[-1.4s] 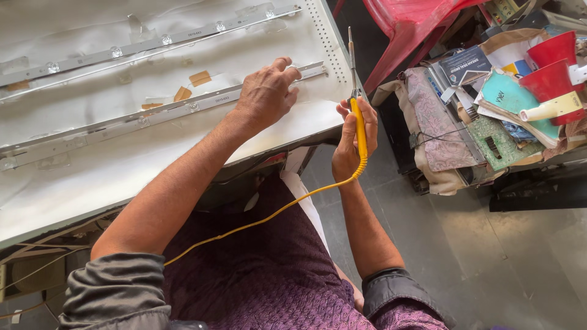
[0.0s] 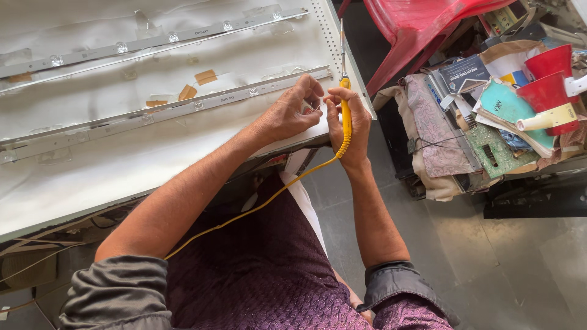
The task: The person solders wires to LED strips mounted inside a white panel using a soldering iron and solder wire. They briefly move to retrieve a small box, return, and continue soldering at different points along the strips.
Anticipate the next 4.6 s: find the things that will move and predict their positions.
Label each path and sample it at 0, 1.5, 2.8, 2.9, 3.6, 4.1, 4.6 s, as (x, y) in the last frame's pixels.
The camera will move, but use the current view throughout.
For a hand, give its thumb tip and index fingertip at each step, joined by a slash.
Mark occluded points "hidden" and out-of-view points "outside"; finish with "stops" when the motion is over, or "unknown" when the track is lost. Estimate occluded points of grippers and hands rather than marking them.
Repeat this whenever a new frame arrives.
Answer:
yellow soldering iron: (346, 96) (368, 96) (360, 61) (359, 58) (348, 62) stops
long LED strip with copper-coloured back: (156, 110) (154, 110) (166, 104) (167, 105) (154, 107) (152, 108) (167, 104)
left hand: (320, 112)/(319, 95) (314, 92)/(307, 100) (316, 83)/(322, 83) (315, 84)/(314, 90) (318, 84)/(312, 91) (317, 84)/(311, 90) (312, 80)/(331, 75)
right hand: (330, 101)/(331, 90) (360, 103)/(375, 79) (353, 70)/(347, 59) (355, 70)/(349, 61) (347, 80)/(339, 66) (343, 80)/(335, 66) (342, 79)/(340, 73)

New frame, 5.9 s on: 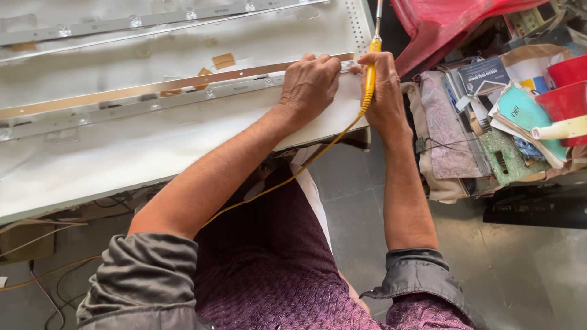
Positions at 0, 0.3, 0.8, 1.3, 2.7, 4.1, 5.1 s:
yellow soldering iron: (373, 55) (381, 53) (419, 100) (405, 105) (395, 103) (379, 98) outside
long LED strip with copper-coloured back: (174, 85) (173, 84) (173, 85) (173, 84) (174, 84) (187, 76) (187, 76)
left hand: (337, 72)/(332, 75) (334, 75)/(329, 77) (334, 78)/(329, 79) (334, 77)/(329, 79) (335, 78)/(329, 81) (325, 78)/(321, 83) outside/(78, 324)
right hand: (365, 66)/(362, 60) (370, 62)/(369, 54) (428, 100)/(422, 93) (405, 103)/(404, 102) (394, 108)/(390, 102) (369, 105)/(368, 95) (28, 213)/outside

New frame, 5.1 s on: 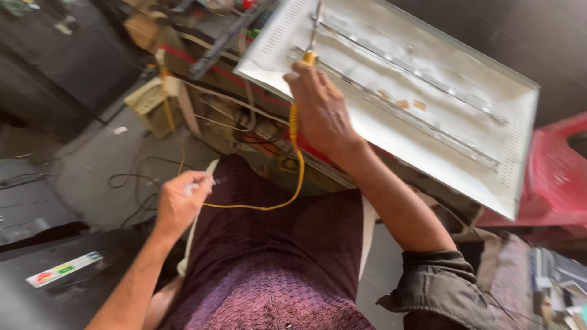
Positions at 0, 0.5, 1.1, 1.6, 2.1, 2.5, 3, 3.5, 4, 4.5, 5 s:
yellow soldering iron: (308, 62) (173, 31) (185, 2) (226, 14) (250, 19) (261, 33) (259, 37) (263, 56) (250, 27) stops
small red and white solder wire box: (192, 189) (74, 43) outside outside outside hidden outside outside outside hidden hidden
left hand: (208, 182)/(210, 178) (95, 26)/(105, 35) outside outside outside unknown
right hand: (296, 92)/(287, 76) (175, 57)/(163, 45) (185, 24)/(180, 15) (227, 30)/(222, 26) (254, 37)/(241, 32) (264, 44)/(258, 48) (263, 44)/(258, 51) (271, 58)/(264, 65) outside outside outside

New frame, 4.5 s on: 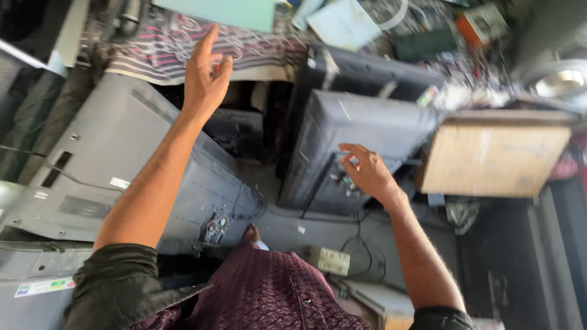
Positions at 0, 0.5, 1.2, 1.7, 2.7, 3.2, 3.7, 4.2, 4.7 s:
small red and white solder wire box: (216, 70) hidden hidden hidden hidden hidden hidden (239, 315) outside
left hand: (229, 60)/(216, 29) (162, 23)/outside outside (217, 27)/(201, 4) (217, 35)/(210, 33) (213, 35)/(209, 30) (30, 77)/outside outside outside
right hand: (345, 161)/(341, 146) (281, 74)/(280, 53) outside outside outside outside outside (103, 294)/outside outside

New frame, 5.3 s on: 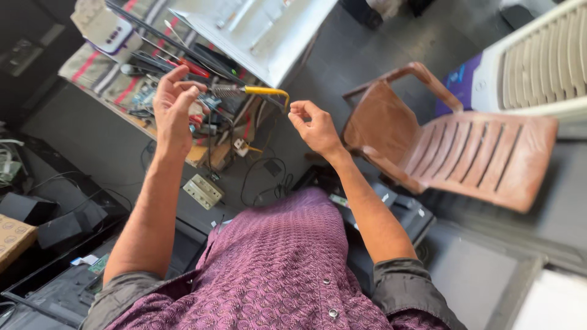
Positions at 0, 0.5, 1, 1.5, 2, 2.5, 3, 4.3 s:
yellow soldering iron: (252, 90) (251, 91) (289, 65) outside outside outside outside outside
small red and white solder wire box: (194, 112) (206, 105) (215, 22) (298, 7) outside outside outside outside
left hand: (193, 91)/(186, 68) (198, 80)/(194, 69) outside outside outside outside (335, 56)/(331, 62) (327, 132)/(320, 138)
right hand: (291, 115)/(293, 106) (251, 99)/(252, 89) (295, 72)/(281, 70) outside outside outside outside outside

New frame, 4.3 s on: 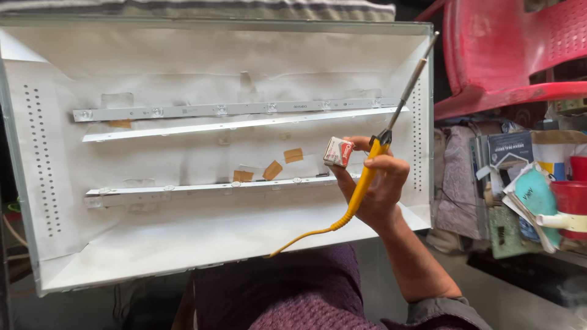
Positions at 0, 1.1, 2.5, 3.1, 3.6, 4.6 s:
yellow soldering iron: (378, 151) (326, 295) (335, 248) (324, 224) (440, 242) (429, 243)
small red and white solder wire box: (338, 152) (282, 295) (290, 256) (255, 227) (292, 219) (361, 231)
left hand: (197, 314)/(184, 310) (223, 210)/(221, 204) (292, 261)/(302, 247) (269, 227)/(269, 224) (315, 218)/(323, 215) (379, 232)/(386, 229)
right hand: (333, 168)/(370, 162) (283, 295)/(319, 318) (312, 255)/(333, 253) (302, 230)/(323, 233) (463, 278)/(451, 232) (447, 244)/(437, 243)

